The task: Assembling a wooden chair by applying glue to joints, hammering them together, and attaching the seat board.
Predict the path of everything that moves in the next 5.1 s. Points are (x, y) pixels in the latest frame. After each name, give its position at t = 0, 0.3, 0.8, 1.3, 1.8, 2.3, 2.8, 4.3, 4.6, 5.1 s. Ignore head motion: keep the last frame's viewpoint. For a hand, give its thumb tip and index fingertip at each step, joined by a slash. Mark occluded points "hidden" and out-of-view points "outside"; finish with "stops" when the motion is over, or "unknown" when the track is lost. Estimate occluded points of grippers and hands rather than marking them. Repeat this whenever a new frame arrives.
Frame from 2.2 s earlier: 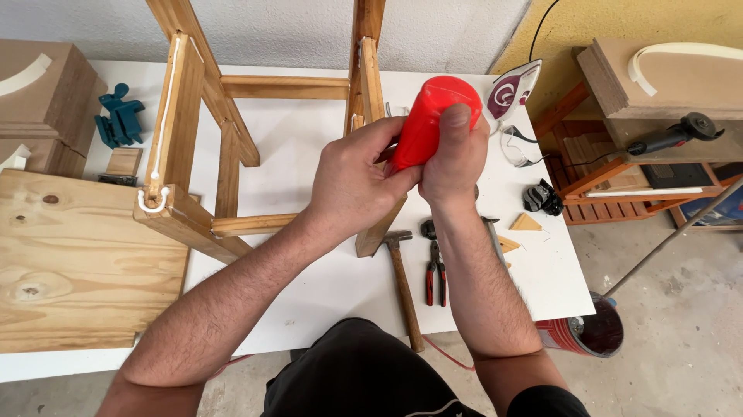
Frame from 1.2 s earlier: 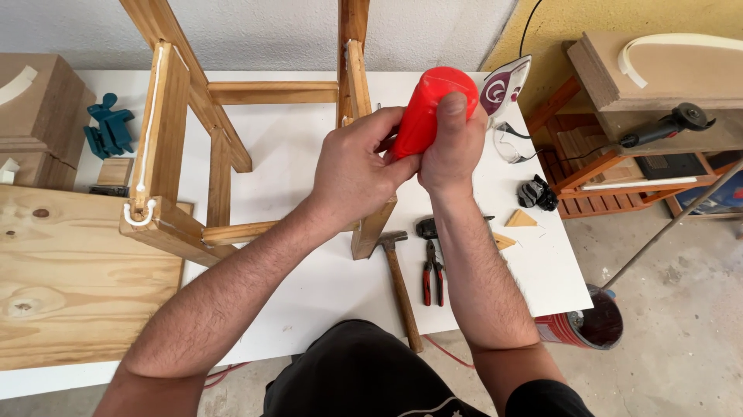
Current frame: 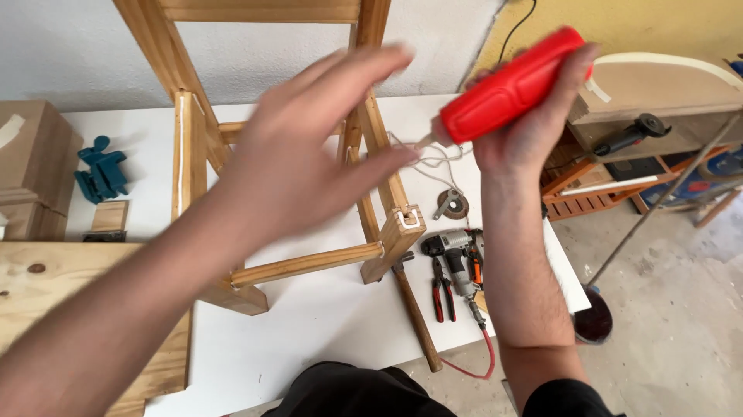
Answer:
red glue bottle: (506, 90) (500, 188) (448, 230) (408, 214) (409, 205) stops
wooden-handled claw hammer: (414, 310) (414, 310) (414, 310) (414, 310) (414, 310) (431, 305) (443, 218) (455, 218) (430, 272) (403, 291)
left hand: (411, 163)/(405, 63) (335, 355)/(336, 332) (360, 309)/(346, 284) (415, 238)/(373, 211) (397, 252)/(366, 222) (408, 236)/(366, 212) (398, 234)/(366, 239) (397, 230)/(373, 241) (413, 240)/(380, 236) (350, 274)/(341, 256)
right hand: (582, 61)/(520, 54) (560, 169)/(520, 167) (472, 220)/(445, 216) (405, 213)/(401, 212) (411, 217)/(395, 227) (414, 290)/(421, 289) (454, 228)/(434, 215) (466, 233)/(447, 228) (434, 286)/(425, 272) (399, 298)/(401, 288)

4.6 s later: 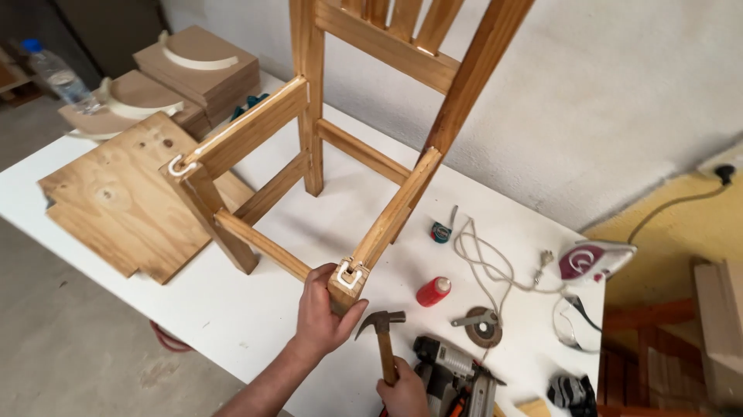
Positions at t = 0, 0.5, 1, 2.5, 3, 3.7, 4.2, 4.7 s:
red glue bottle: (433, 292) (433, 292) (433, 292) (433, 292) (431, 294) (507, 313) (398, 189) (397, 181)
wooden-handled claw hammer: (387, 361) (354, 358) (358, 374) (354, 362) (344, 373) stops
left hand: (364, 301)/(336, 272) (271, 274)/(278, 254) (429, 142)/(424, 103) (269, 242)/(298, 241) unknown
right hand: (382, 379)/(387, 359) (352, 366)/(363, 359) (362, 368)/(365, 379) (354, 372)/(360, 372) (408, 300)/(447, 302) (491, 320)/(561, 328) (370, 160)/(415, 149) (380, 149)/(407, 163)

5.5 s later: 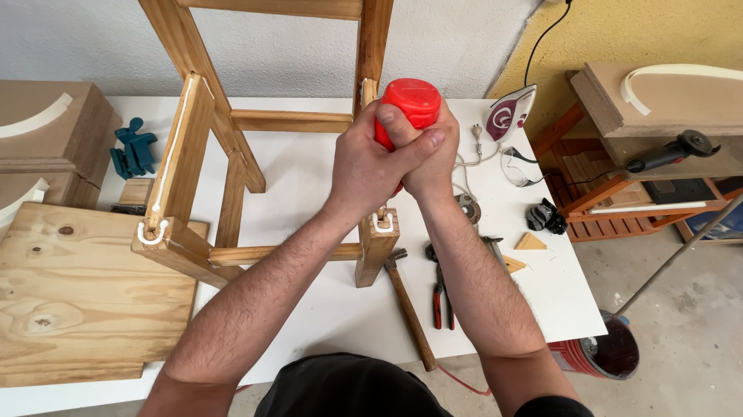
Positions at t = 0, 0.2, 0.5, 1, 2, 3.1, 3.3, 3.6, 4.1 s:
red glue bottle: (405, 122) (405, 110) (400, 95) (396, 59) (392, 9) outside (394, 1) (439, 5) (526, 73)
left hand: (432, 129)/(406, 111) (431, 123)/(405, 108) (429, 109)/(404, 101) (427, 80)/(405, 70) (419, 39)/(401, 26) (418, 57)/(399, 12) (423, 72)/(407, 6) (449, 68)/outside (317, 327)/(299, 352)
right hand: (380, 102)/(401, 103) (380, 92)/(400, 94) (381, 81)/(396, 82) (380, 53)/(391, 48) (375, 17)/(390, 11) (374, 33)/(403, 37) (385, 42)/(405, 34) (453, 33)/(455, 21) (527, 139)/(508, 142)

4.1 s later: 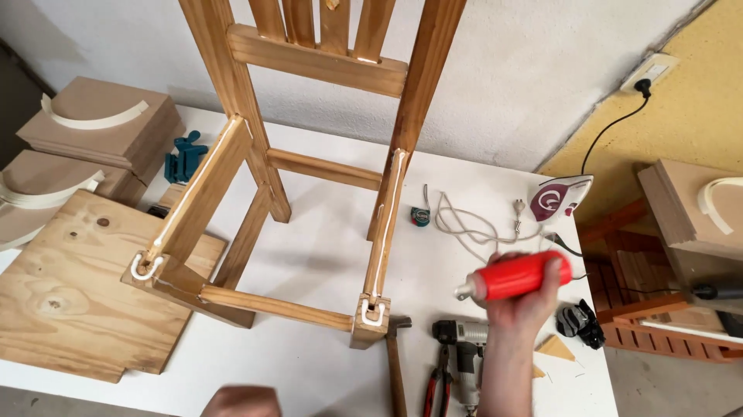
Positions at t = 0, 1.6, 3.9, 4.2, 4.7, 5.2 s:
red glue bottle: (517, 277) (424, 234) (389, 367) (285, 367) (334, 397) (328, 392)
wooden seat board: (93, 287) (93, 287) (93, 287) (93, 287) (82, 288) (25, 295)
left hand: (276, 411)/outside (231, 402)/(215, 409) (247, 400)/(234, 402) (212, 410)/outside (66, 365)/(74, 368) (26, 322)/(36, 318)
right hand: (558, 259)/(538, 251) (427, 215)/(442, 203) (359, 407)/(405, 331) (259, 396)/(283, 350) (343, 412)/(343, 390) (339, 406)/(339, 384)

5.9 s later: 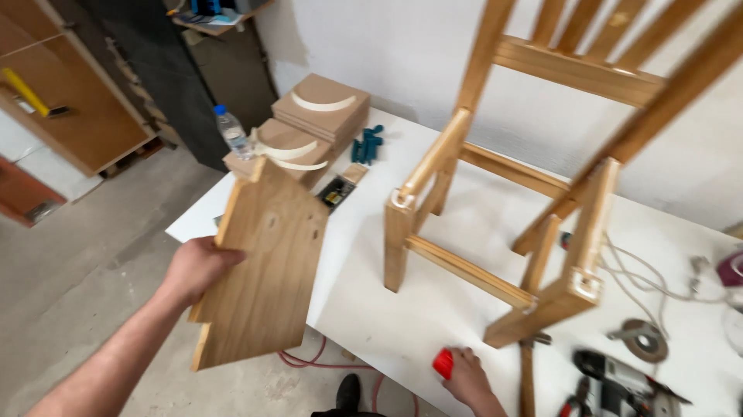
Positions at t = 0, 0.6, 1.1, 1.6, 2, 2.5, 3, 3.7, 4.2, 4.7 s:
red glue bottle: (450, 366) (468, 374) stops
wooden seat board: (265, 266) (303, 300) (267, 276) (315, 244) (500, 205) (520, 174) (518, 170) (498, 177) (502, 176) (691, 24)
left hand: (239, 257)/(236, 259) (281, 274)/(278, 278) (238, 237)/(247, 238) (214, 196)/(239, 199) (402, 135)/(404, 133) (433, 120)/(427, 118) (436, 116)/(431, 118) (436, 121)/(438, 125) (435, 121)/(437, 128) (465, 42)/(537, 79)
right hand: (443, 381)/(447, 347) (375, 401)/(385, 356) (315, 360)/(322, 335) (459, 343)/(457, 331) (643, 254)/(655, 257) (650, 218)/(656, 219) (637, 206)/(642, 209) (657, 212)/(639, 218) (660, 214)/(644, 221) unknown

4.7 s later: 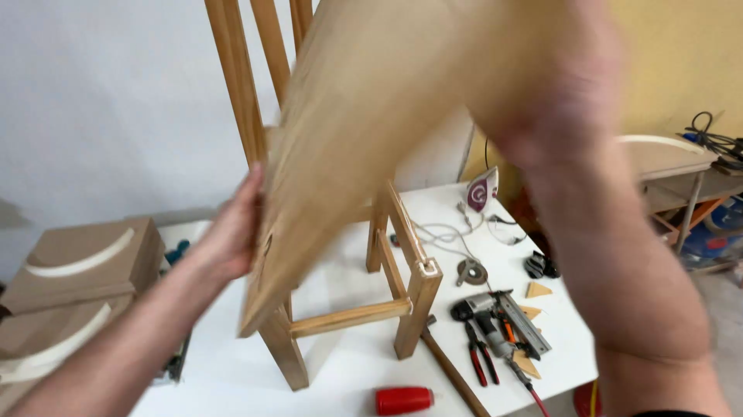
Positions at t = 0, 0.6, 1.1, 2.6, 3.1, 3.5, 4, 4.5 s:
wooden seat board: (389, 110) (221, 168) (349, 260) (353, 235) (287, 364) outside outside outside
left hand: (260, 168)/(321, 164) (93, 160)/(137, 186) (241, 249)/(244, 260) (270, 228)/(255, 244) (162, 416)/(142, 400) outside outside outside
right hand: outside (398, 245)/(376, 250) (463, 247)/(465, 269) (442, 227)/(457, 232) (418, 385)/(415, 368) outside outside outside/(381, 393)

